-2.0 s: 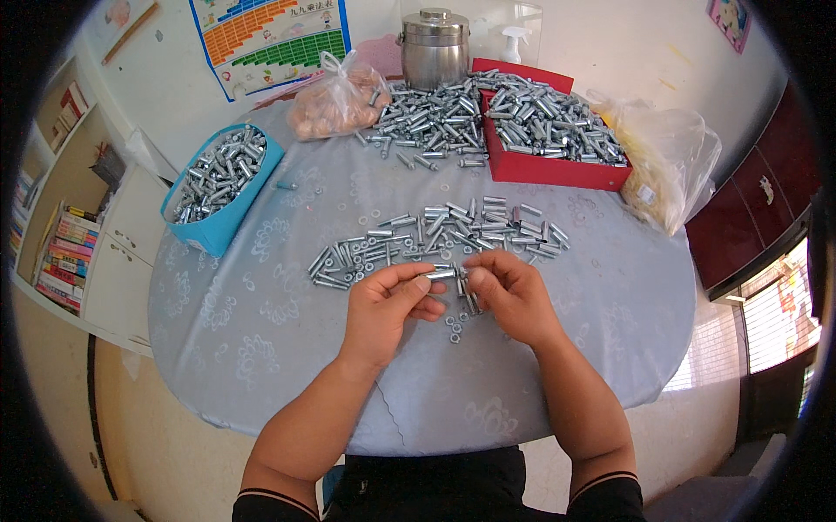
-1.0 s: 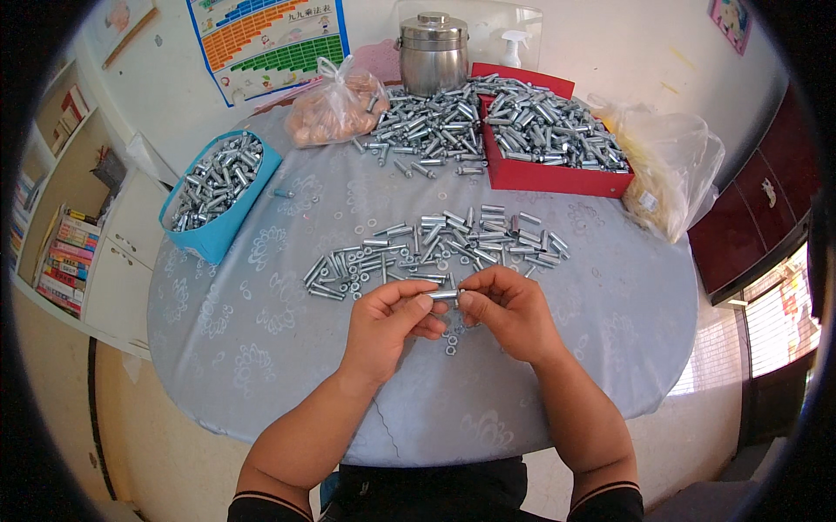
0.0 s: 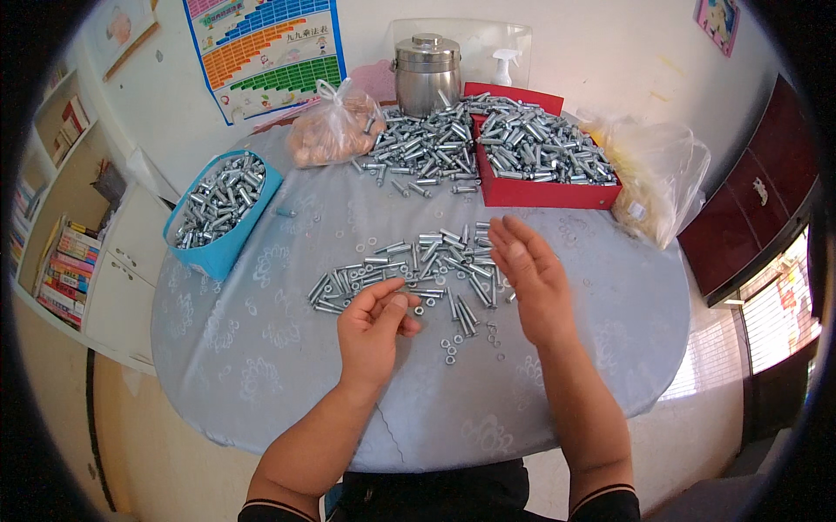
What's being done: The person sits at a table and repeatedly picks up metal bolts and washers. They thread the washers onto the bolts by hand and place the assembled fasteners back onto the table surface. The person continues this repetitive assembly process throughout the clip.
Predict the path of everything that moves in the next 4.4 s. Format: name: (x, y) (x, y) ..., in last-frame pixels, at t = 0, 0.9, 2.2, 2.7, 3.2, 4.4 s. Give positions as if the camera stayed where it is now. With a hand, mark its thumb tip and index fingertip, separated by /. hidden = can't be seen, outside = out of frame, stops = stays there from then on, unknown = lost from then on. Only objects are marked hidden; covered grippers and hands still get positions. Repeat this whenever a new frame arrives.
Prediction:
silver threaded bolt: hidden hidden (450, 304) (440, 300) (446, 303) (433, 296)
silver metal sleeve: hidden hidden (499, 267) (474, 286) (449, 302) (431, 296)
left hand: (401, 298)/(405, 282) (441, 334)/(439, 318) (429, 314)/(427, 309) (422, 309)/(422, 303) (433, 315)/(437, 299) (419, 307)/(421, 294)
right hand: (514, 245)/(506, 221) (531, 254)/(522, 262) (506, 264)/(501, 256) (485, 284)/(482, 272) (467, 304)/(463, 292) (499, 287)/(498, 281)

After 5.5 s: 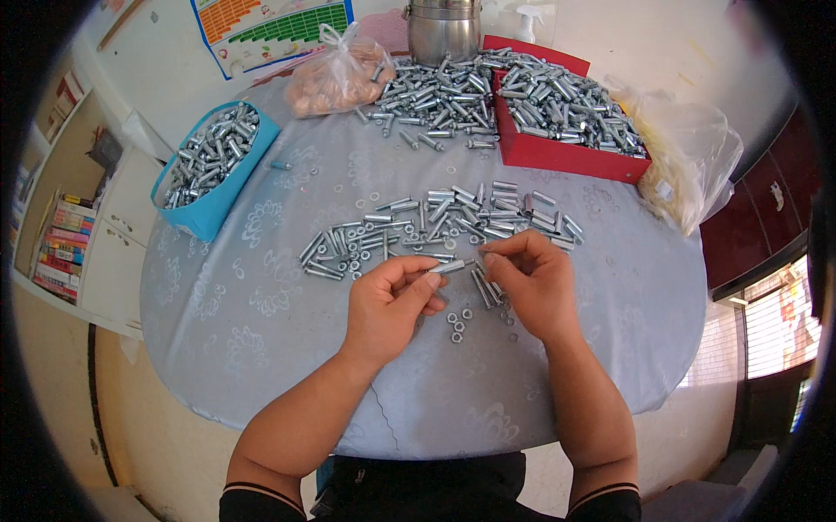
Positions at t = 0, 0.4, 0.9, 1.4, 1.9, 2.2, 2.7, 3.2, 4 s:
silver threaded bolt: (449, 266) (452, 269) (456, 274) (459, 279) (461, 281) (461, 280) (462, 280) (455, 273) (452, 270)
silver metal sleeve: (448, 266) (451, 269) (453, 274) (457, 279) (460, 281) (460, 280) (460, 280) (454, 273) (449, 270)
flat metal washer: (482, 249) (474, 266) (470, 271) (473, 278) (476, 279) (476, 276) (476, 277) (470, 271) (465, 268)
small spring washer: hidden hidden hidden (502, 307) (488, 278) (485, 274) (483, 276) (479, 268) (468, 267)
silver hex nut: (466, 313) (466, 313) (466, 313) (466, 313) (466, 313) (466, 313) (466, 313) (466, 313) (482, 264)
right hand: (488, 263)/(489, 254) (480, 277)/(481, 266) (519, 307)/(518, 300) (514, 312)/(507, 301) (493, 280)/(494, 276) (492, 277)/(489, 272) (489, 278)/(491, 274) (487, 284)/(486, 275) (488, 281)/(484, 263)

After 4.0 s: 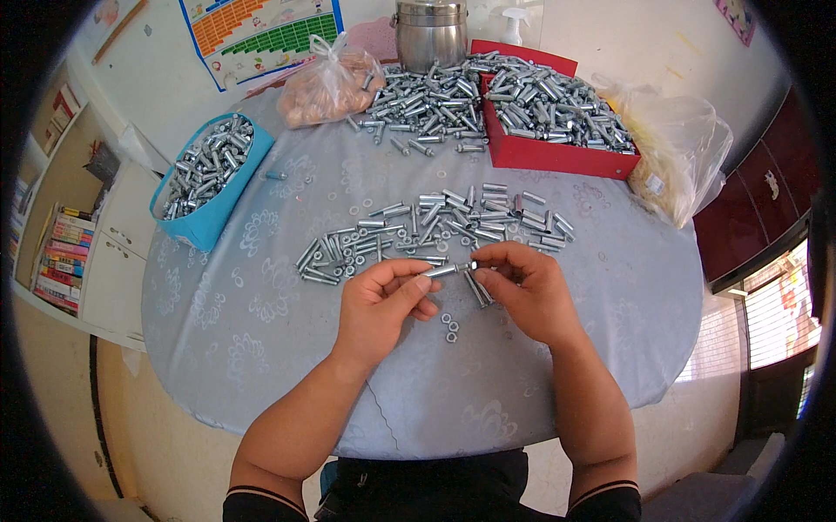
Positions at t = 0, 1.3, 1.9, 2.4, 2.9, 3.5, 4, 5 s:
silver threaded bolt: (444, 271) (450, 278) (449, 279) (450, 279) (453, 285) (452, 279) (465, 325) hidden
silver metal sleeve: (441, 271) (447, 278) (448, 279) (448, 279) (451, 285) (451, 279) (465, 325) hidden
flat metal washer: (457, 269) (464, 275) (465, 276) (466, 276) (467, 284) (464, 277) hidden hidden
silver hex nut: (473, 265) (470, 273) (470, 274) (470, 276) (471, 283) (468, 277) hidden hidden
left hand: (424, 280)/(430, 266) (429, 286)/(436, 273) (430, 287)/(437, 274) (429, 286)/(437, 273) (432, 289)/(439, 276) (431, 288)/(436, 275) (401, 268)/(407, 254) (429, 298)/(435, 288)
right hand: (480, 281)/(476, 263) (479, 268)/(480, 276) (481, 265)/(482, 280) (479, 273)/(480, 268) (473, 280)/(474, 276) (469, 280)/(470, 281) (481, 293)/(477, 284) (543, 221)/(533, 228)

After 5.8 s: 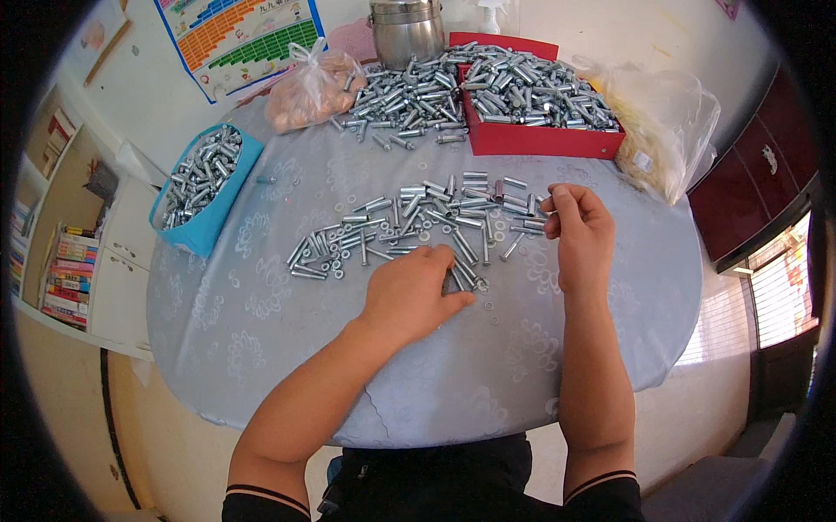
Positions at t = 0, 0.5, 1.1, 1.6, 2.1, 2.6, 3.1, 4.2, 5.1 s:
silver threaded bolt: (449, 278) (425, 264) (412, 264) (410, 259) (371, 240) (385, 247) (397, 252) (414, 248) (407, 246)
silver metal sleeve: hidden hidden hidden hidden (436, 257) (445, 245) (439, 246) (411, 248) (404, 246)
left hand: (463, 298)/(444, 272) (420, 280)/(416, 268) (390, 267)/(395, 257) (389, 262)/(391, 250) (352, 244)/(354, 235) (366, 249)/(367, 239) (381, 257)/(381, 244) (396, 259)/(400, 243) (392, 256)/(395, 242)
right hand: (560, 187)/(550, 194) (513, 211)/(513, 210) (479, 237)/(479, 220) (482, 242)/(479, 239) (445, 270)/(454, 248) (456, 261)/(448, 233) (446, 255)/(450, 240) (484, 260)/(483, 252) (510, 237)/(511, 229)

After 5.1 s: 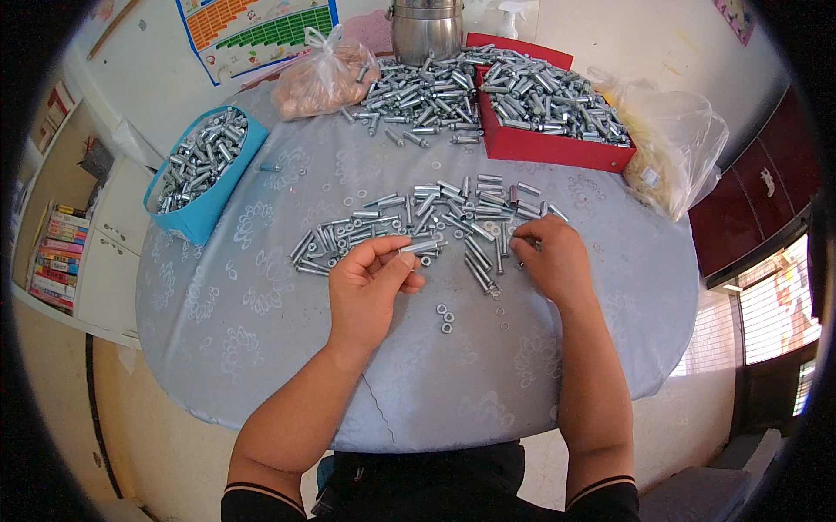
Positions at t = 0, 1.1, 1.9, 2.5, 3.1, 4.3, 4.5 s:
silver threaded bolt: (422, 247) (441, 258) (433, 249) (438, 255) (444, 262) stops
silver metal sleeve: (419, 247) (438, 258) (430, 250) (436, 255) (443, 262) stops
flat metal washer: (515, 244) (462, 255) (447, 246) (453, 252) (460, 260) stops
silver hex nut: (441, 309) (441, 309) (441, 309) (470, 246) (468, 259) stops
left hand: (406, 256)/(410, 242) (422, 266)/(426, 251) (413, 258)/(418, 243) (420, 264)/(425, 249) (426, 271)/(432, 257) stops
right hand: (522, 243)/(522, 236) (468, 264)/(469, 255) (457, 310)/(445, 300) (472, 259)/(477, 248) (469, 265)/(469, 260) (466, 268)/(470, 267) (465, 270)/(471, 271)

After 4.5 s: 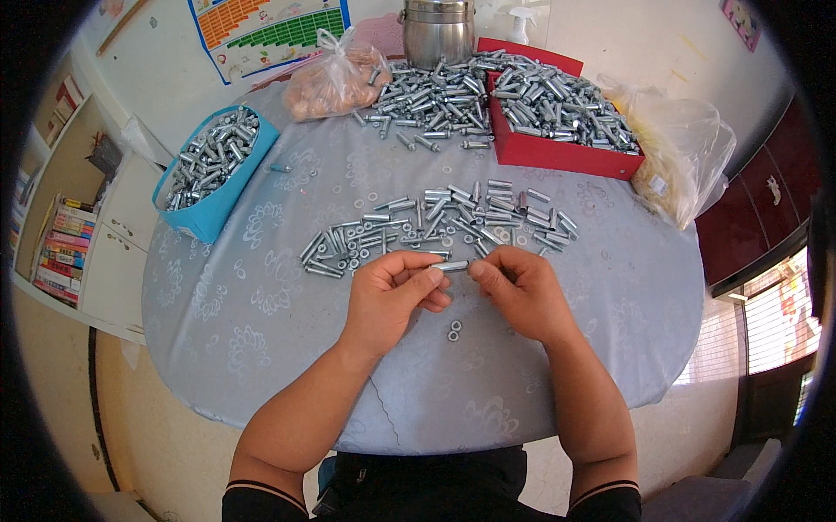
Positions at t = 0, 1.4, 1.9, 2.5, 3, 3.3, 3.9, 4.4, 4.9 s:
silver threaded bolt: (452, 266) (454, 267) (455, 268) (455, 270) (455, 268) (466, 286) hidden hidden hidden
silver metal sleeve: (451, 266) (452, 267) (453, 268) (454, 270) (453, 268) (466, 286) hidden hidden hidden
right hand: (474, 275)/(480, 275) (476, 272)/(480, 269) (476, 272)/(478, 265) (476, 275)/(475, 264) (476, 269)/(471, 260) (486, 279)/(485, 279) (561, 208)/(541, 196) (568, 210)/(555, 212) (567, 211)/(554, 213)

